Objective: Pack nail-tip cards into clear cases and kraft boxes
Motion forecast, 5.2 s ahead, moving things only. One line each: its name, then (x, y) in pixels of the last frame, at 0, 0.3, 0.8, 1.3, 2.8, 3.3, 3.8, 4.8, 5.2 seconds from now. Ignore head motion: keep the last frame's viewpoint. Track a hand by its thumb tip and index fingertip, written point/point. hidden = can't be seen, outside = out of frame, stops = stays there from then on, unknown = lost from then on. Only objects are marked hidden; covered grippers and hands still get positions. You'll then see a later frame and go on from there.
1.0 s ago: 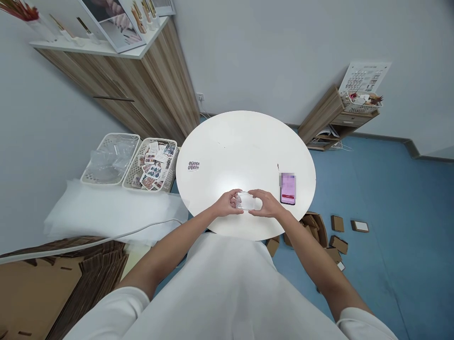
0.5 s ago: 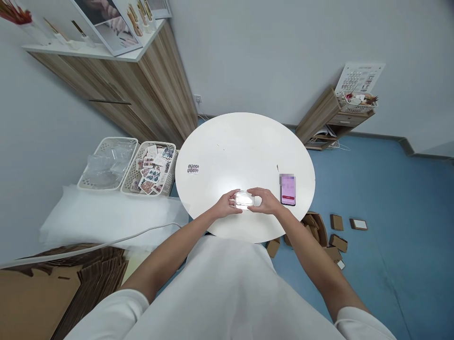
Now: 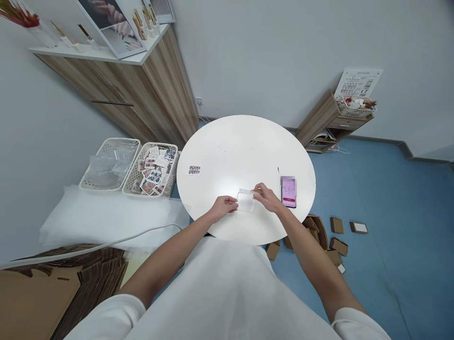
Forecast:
left hand: (240, 206)/(237, 203) (239, 210)/(237, 205) (238, 209)/(236, 206) (240, 216)/(240, 198) (226, 210)/(227, 201) (187, 179)/(188, 174) (190, 175)/(192, 165) (190, 178)/(192, 165) (193, 181)/(195, 170)
right hand: (254, 195)/(253, 192) (254, 184)/(255, 190) (256, 202)/(259, 189) (251, 217)/(252, 198) (251, 210)/(251, 201) (213, 181)/(213, 177) (198, 178)/(202, 166) (199, 179)/(201, 166) (201, 182)/(204, 169)

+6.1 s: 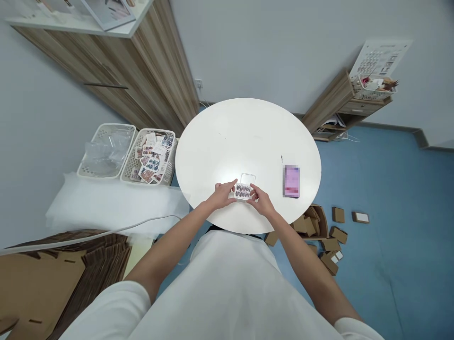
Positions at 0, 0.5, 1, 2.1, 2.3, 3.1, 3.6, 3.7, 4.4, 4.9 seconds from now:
card of dark nail tips: (243, 192) (246, 198) (246, 196) (246, 194) (246, 195) (244, 197) (252, 195) (251, 193) (252, 194) (251, 198)
left hand: (236, 200)/(238, 181) (240, 205)/(243, 192) (239, 203)/(242, 190) (239, 205)/(239, 189) (239, 204)/(237, 196) (238, 198)/(238, 194) (246, 196)/(243, 192) (246, 195)/(243, 191) (245, 194)/(244, 191) (243, 198)/(243, 195)
right hand: (248, 201)/(249, 184) (251, 207)/(252, 193) (250, 205)/(252, 192) (252, 205)/(255, 189) (253, 206)/(256, 191) (251, 207)/(252, 193) (278, 193)/(280, 184) (283, 191)/(286, 183) (270, 184)/(264, 182) (263, 184)/(262, 180)

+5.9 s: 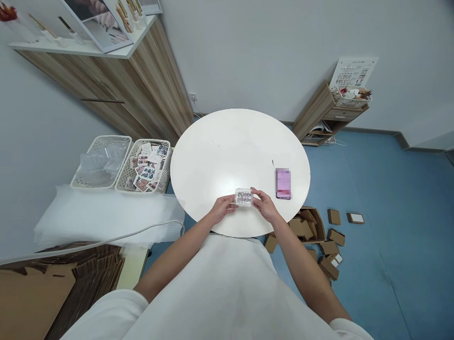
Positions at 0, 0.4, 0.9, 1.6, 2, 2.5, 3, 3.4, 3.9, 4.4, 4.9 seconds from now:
clear plastic hinged case: (243, 197) (244, 197) (246, 198) (246, 196) (245, 199) (239, 198) (211, 190) (192, 179) (186, 171) stops
card of dark nail tips: (243, 198) (244, 198) (246, 200) (246, 197) (245, 201) (239, 199) (211, 191) (192, 179) (187, 171) stops
left hand: (235, 197)/(238, 197) (238, 202)/(237, 196) (241, 205)/(240, 197) (240, 206)/(236, 190) (242, 214)/(241, 189) (236, 211)/(236, 190) (207, 202)/(205, 181) (186, 187)/(187, 171) (180, 179)/(181, 165) (181, 181)/(180, 166) (179, 184)/(172, 169)
right hand: (253, 199)/(252, 194) (256, 198)/(256, 192) (254, 203)/(257, 203) (254, 202)/(257, 198) (253, 204)/(256, 201) (248, 213)/(246, 190) (218, 201)/(218, 182) (197, 187)/(199, 172) (191, 179)/(193, 165) (192, 180)/(196, 164) (192, 186)/(199, 168)

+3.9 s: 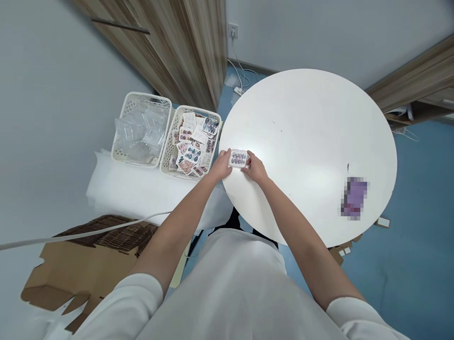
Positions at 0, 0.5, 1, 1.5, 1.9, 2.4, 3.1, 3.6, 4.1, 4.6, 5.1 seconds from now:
white foam wrapping sheet: hidden hidden hidden hidden hidden (178, 208) (169, 204) (167, 207) (151, 234) (170, 229) (249, 253)
left hand: (231, 168)/(233, 150) (232, 170)/(231, 150) (231, 176)/(224, 154) (230, 201)/(229, 189) (222, 227)/(216, 215) (191, 233)/(177, 229) (188, 234)/(184, 225) (186, 235)/(180, 225) (121, 233)/(139, 219) (155, 242)/(157, 215) (237, 253)/(243, 225)
right hand: (243, 170)/(247, 152) (244, 170)/(250, 150) (245, 180)/(255, 159) (260, 208)/(258, 195) (250, 224)/(244, 215) (208, 229)/(201, 216) (190, 225)/(187, 217) (178, 217)/(183, 217) (161, 235)/(155, 231) (227, 210)/(225, 194) (249, 231)/(240, 222)

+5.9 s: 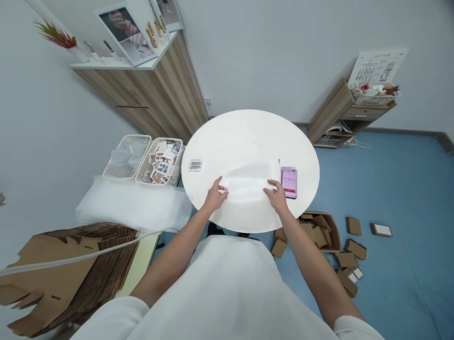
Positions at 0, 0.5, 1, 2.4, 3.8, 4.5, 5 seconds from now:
clear plastic hinged case: (196, 165) (196, 165) (196, 165) (196, 165) (231, 191) (239, 199) (239, 199)
card of dark nail tips: (196, 165) (196, 165) (196, 165) (196, 165) (231, 191) (239, 200) (239, 199)
left hand: (227, 193)/(221, 177) (223, 193)/(223, 183) (226, 197)/(227, 185) (199, 177)/(187, 168) (221, 195)/(226, 190) (230, 205)/(233, 199) (236, 218)/(235, 207)
right hand: (266, 189)/(268, 181) (256, 193)/(256, 185) (252, 201)/(252, 189) (224, 188)/(223, 179) (238, 205)/(238, 193) (248, 214)/(245, 201) (243, 217)/(243, 209)

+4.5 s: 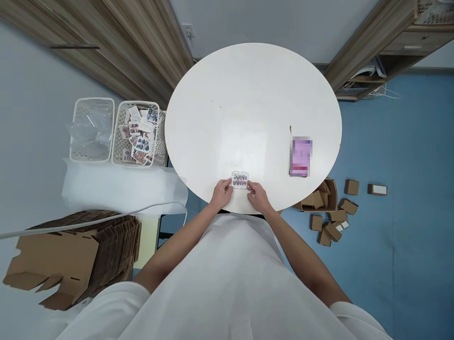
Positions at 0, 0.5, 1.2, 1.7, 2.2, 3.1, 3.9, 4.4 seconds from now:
clear plastic hinged case: (240, 179) (240, 179) (240, 179) (240, 178) (240, 176) (243, 181) (240, 181) (238, 194)
white foam wrapping sheet: (241, 158) (241, 158) (241, 157) (241, 153) (241, 155) (246, 159) (245, 158) (243, 169)
left hand: (231, 187)/(233, 179) (237, 201)/(235, 188) (235, 195)/(233, 195) (232, 183)/(234, 185) (229, 179)/(231, 177) (236, 186)/(240, 179) (234, 192)/(237, 186) (233, 199)/(235, 194)
right hand: (250, 195)/(247, 181) (245, 199)/(245, 190) (246, 195)/(245, 197) (245, 191)/(246, 185) (251, 180)/(250, 182) (250, 192)/(248, 189) (244, 193)/(244, 185) (242, 201)/(242, 195)

